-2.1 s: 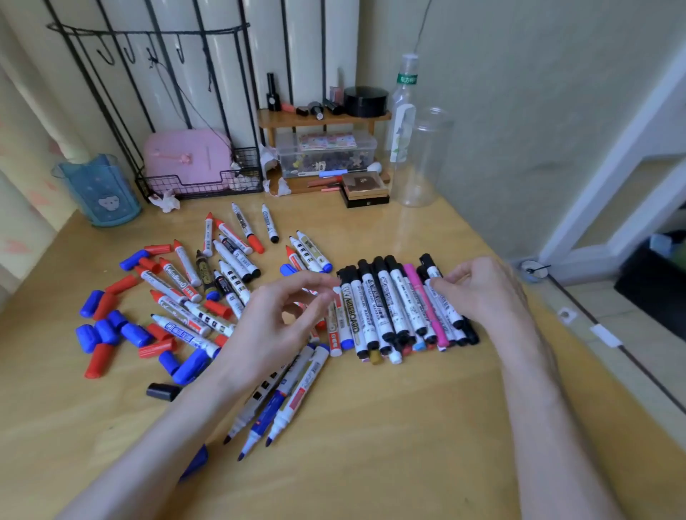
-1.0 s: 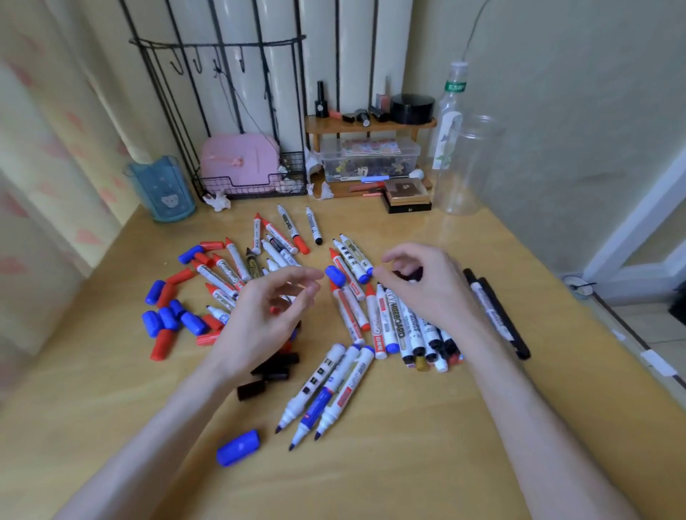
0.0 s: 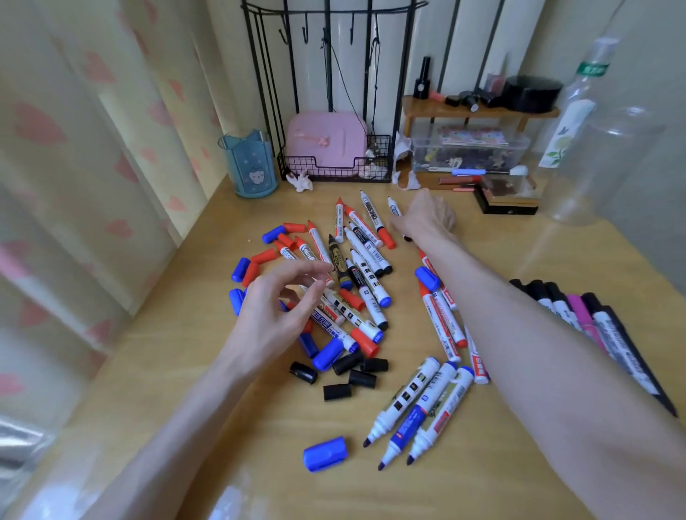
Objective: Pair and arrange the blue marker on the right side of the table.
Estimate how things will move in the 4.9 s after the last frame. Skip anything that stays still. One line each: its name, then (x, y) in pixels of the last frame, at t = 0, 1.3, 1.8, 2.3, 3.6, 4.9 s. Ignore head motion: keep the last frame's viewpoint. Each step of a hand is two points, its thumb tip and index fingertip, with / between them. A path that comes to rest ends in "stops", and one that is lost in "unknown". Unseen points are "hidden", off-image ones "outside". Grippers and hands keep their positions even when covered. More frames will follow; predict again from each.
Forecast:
white deli marker with black end: (398, 214) (417, 321) (404, 335) (391, 340) (411, 325) (389, 341)
black marker cap: (337, 391) (340, 340) (350, 341) (348, 338) (337, 393) (337, 393)
black marker cap: (303, 372) (303, 372) hidden hidden (305, 371) (346, 335)
left hand: (319, 281)/(330, 270) (347, 349)/(338, 333) (358, 348)/(360, 332) (350, 338)/(354, 329) (310, 384)/(303, 366) (344, 341)/(354, 335)
right hand: (391, 216)/(409, 208) (449, 323)/(428, 316) (423, 337)/(408, 325) (419, 347)/(400, 320) (435, 330)/(421, 313) (422, 345)/(400, 320)

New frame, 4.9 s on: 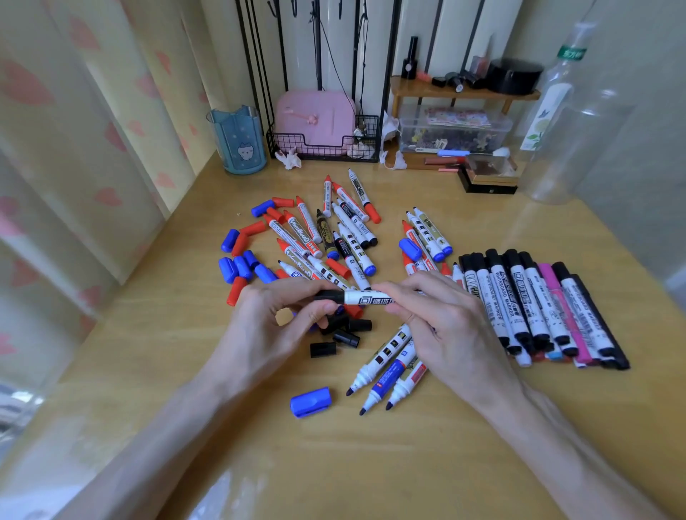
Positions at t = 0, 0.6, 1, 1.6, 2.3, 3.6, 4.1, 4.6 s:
white deli marker with black end: (372, 298) (372, 296) (388, 281) (393, 287) (383, 304) (382, 326) stops
black and white marker with blue band: (358, 222) (358, 222) (358, 222) (358, 222) (358, 222) (354, 216) (407, 252) (395, 278)
black marker cap: (331, 296) (332, 295) (297, 297) (287, 339) (290, 318) (296, 277) (306, 280) (315, 283)
left hand: (330, 299)/(339, 293) (333, 295)/(338, 290) (302, 294)/(305, 303) (297, 348)/(289, 332) (304, 328)/(291, 319) (305, 283)/(301, 270) (314, 283)/(308, 276) (316, 292)/(314, 283)
right hand: (403, 303)/(382, 280) (402, 301)/(379, 280) (436, 286)/(408, 266) (405, 296)/(396, 279) (403, 305)/(390, 294) (365, 223)/(377, 225) (437, 256)/(417, 246) (439, 281)/(417, 269)

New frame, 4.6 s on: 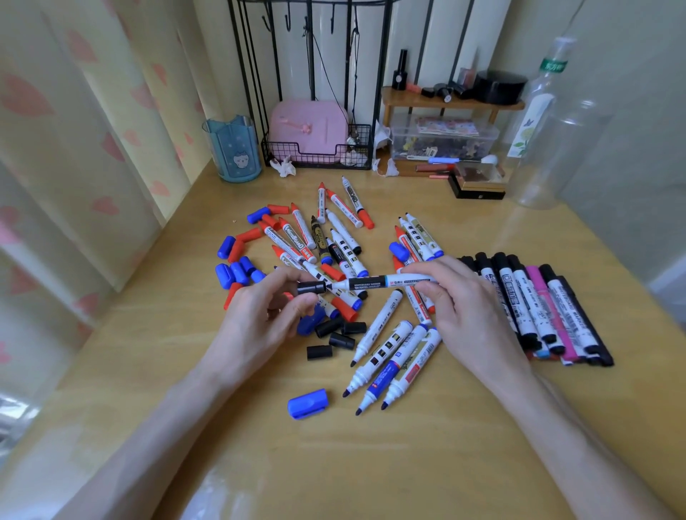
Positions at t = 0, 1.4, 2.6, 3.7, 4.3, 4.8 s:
black and white marker with blue band: (388, 281) (371, 300) (429, 285) (548, 298) (553, 288) (552, 306)
black marker cap: (311, 287) (317, 301) (371, 270) (530, 267) stops
left hand: (312, 296)/(310, 287) (323, 304)/(324, 295) (396, 285)/(389, 263) (497, 299)/(489, 271) (474, 297)/(469, 271) (337, 273)/(332, 251)
right hand: (431, 284)/(410, 272) (394, 303)/(376, 286) (415, 287)/(417, 271) (541, 277)/(550, 280) (532, 263)/(538, 256) (361, 236)/(364, 221)

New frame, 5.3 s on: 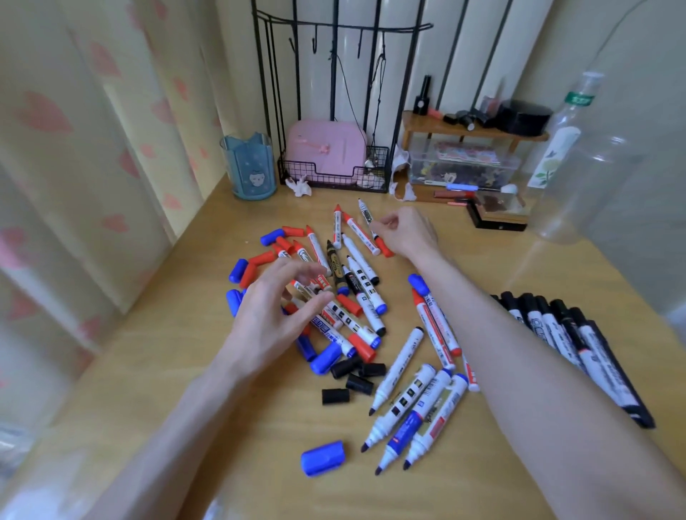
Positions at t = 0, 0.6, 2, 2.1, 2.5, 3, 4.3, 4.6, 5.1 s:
white marker with large WHITEBOARD lettering: (368, 218) (344, 198) (436, 320) (437, 319) (425, 330) (414, 340) (397, 344) (399, 337) (422, 363)
black marker cap: (345, 367) (345, 367) (347, 358) (347, 357) (352, 336) (359, 344) (353, 341) (346, 332) (358, 345)
right hand: (372, 221)/(378, 228) (347, 210)/(358, 211) (452, 330)/(445, 313) (456, 329)/(447, 312) (469, 342)/(435, 317) (456, 349)/(424, 326) (438, 355)/(406, 324) (424, 344)/(404, 315) (403, 368)/(412, 356)

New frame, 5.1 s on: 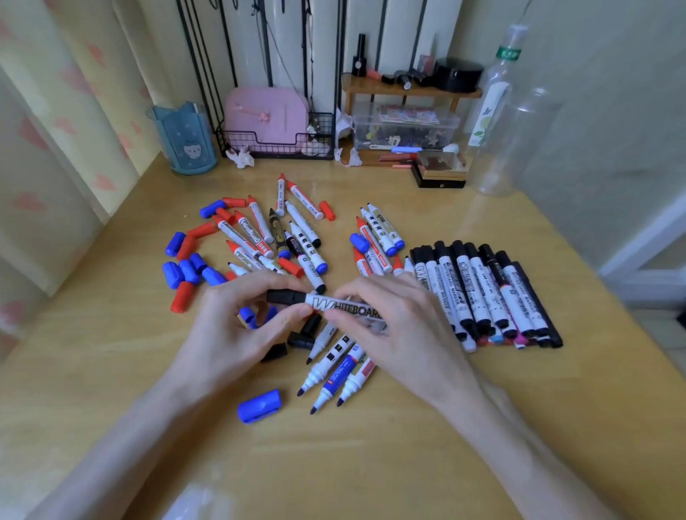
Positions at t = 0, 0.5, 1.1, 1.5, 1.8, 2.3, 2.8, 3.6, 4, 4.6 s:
white deli marker with black end: (323, 341) (323, 341) (323, 341) (323, 341) (319, 330) (316, 328) (338, 283) (314, 294) (310, 298) (309, 298)
white marker with large WHITEBOARD lettering: (345, 307) (468, 249) (481, 277) stops
black marker cap: (274, 353) (274, 353) (274, 353) (274, 353) (271, 353) (268, 343) (261, 299) (272, 303) stops
black marker cap: (285, 297) (454, 224) (471, 245) stops
left hand: (307, 306)/(306, 288) (384, 272)/(388, 242) (376, 275)/(388, 261) (282, 283)/(293, 269) (282, 342)/(269, 333) (280, 343)/(273, 337) (273, 309)/(267, 294) (281, 309)/(281, 291) (282, 301)/(287, 292) (277, 294)/(285, 289)
right hand: (327, 312)/(338, 302) (460, 249)/(470, 257) (471, 252)/(489, 252) (373, 288)/(380, 280) (343, 303)/(332, 300) (340, 307)/(329, 306) (377, 280)/(363, 277) (351, 293)/(333, 282) (375, 299)/(331, 278) (369, 298)/(327, 278)

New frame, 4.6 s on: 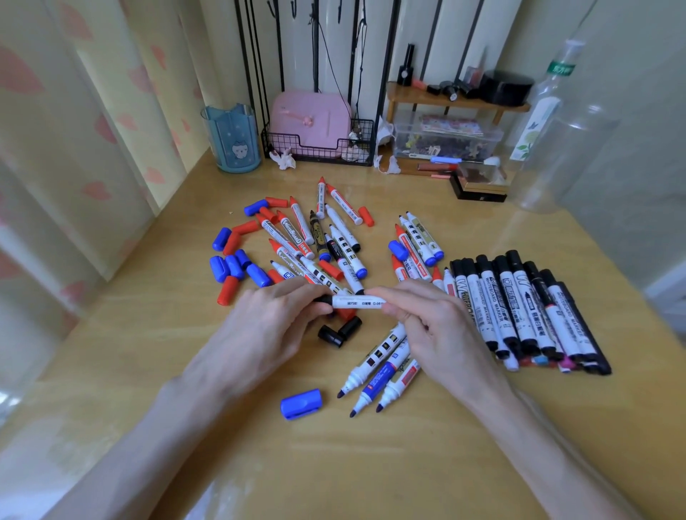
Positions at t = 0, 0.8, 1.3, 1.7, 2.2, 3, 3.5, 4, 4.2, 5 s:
white deli marker with black end: (360, 302) (355, 319) (346, 332) (394, 287) (530, 270) (555, 309) (543, 308) stops
slim white marker with black end: (342, 227) (342, 227) (342, 227) (342, 227) (342, 227) (342, 227) (342, 227) (342, 227) (342, 227) (355, 206)
black marker cap: (324, 301) (320, 321) (340, 301) (354, 287) (502, 243) (534, 268) (528, 266) stops
left hand: (329, 295)/(332, 291) (335, 275)/(359, 270) (354, 287)/(365, 292) (334, 282)/(346, 268) (390, 295)/(404, 281) (444, 292)/(461, 289) (402, 280)/(415, 274) (318, 288)/(326, 284) (315, 292)/(323, 288) (331, 313)/(330, 302)
right hand: (413, 307)/(374, 284) (360, 326)/(349, 297) (362, 326)/(342, 323) (397, 295)/(394, 271) (520, 265)/(524, 267) (540, 277)/(557, 297) (539, 260)/(543, 271) (374, 276)/(382, 260) (349, 255)/(355, 240) (363, 219)/(370, 227)

